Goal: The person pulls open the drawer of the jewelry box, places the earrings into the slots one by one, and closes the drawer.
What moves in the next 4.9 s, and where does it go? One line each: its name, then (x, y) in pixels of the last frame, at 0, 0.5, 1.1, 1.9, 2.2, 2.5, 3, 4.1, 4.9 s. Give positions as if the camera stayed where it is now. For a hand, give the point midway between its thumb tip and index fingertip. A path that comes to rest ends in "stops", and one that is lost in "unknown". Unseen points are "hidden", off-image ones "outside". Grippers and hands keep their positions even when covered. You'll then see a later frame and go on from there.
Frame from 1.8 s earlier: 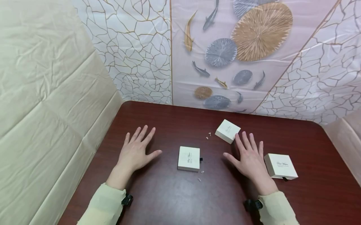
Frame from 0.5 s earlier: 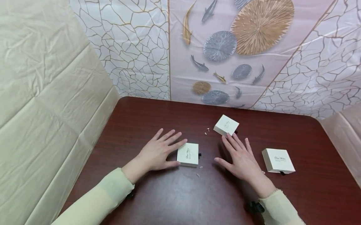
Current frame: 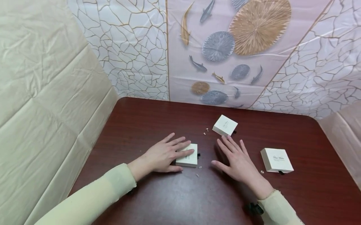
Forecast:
white jewelry box with sliding drawer: (187, 155) (187, 155) (187, 154) (185, 153) (181, 150) (177, 145) (174, 142) stops
left hand: (191, 159) (193, 164) (193, 164) (191, 161) (186, 157) (183, 153) (178, 148) stops

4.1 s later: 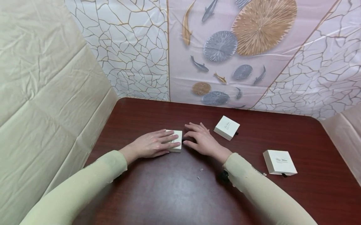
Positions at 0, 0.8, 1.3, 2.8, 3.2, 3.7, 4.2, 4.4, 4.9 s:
right hand: (188, 140) (187, 141) (188, 142) (197, 142) unknown

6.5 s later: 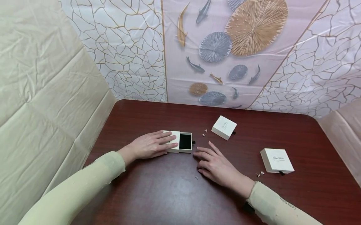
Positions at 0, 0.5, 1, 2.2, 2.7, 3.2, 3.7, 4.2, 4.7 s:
small silver stud earring: (199, 169) (198, 169) (198, 166) (192, 144) (188, 140) (186, 140) stops
right hand: (203, 169) (203, 169) (202, 165) (196, 143) (192, 139) stops

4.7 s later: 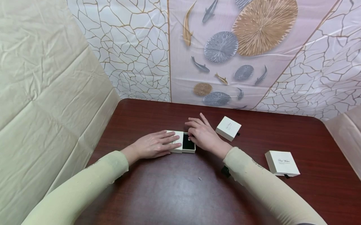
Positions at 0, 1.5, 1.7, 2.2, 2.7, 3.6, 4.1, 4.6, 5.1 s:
small silver stud earring: (200, 179) (200, 179) (200, 179) (200, 179) (199, 178) (199, 173) (198, 161) (194, 150) (191, 145)
right hand: (194, 137) (201, 157) (202, 162) (203, 173) (202, 177) (204, 172) (203, 160) (199, 150) (195, 144)

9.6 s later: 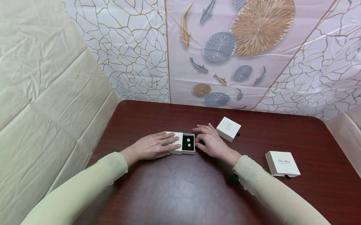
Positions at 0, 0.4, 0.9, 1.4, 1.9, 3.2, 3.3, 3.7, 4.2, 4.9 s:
right hand: (201, 144) (198, 144) (197, 144) (195, 145) (194, 145) (189, 144) (189, 145) (189, 144) (204, 139) (218, 133)

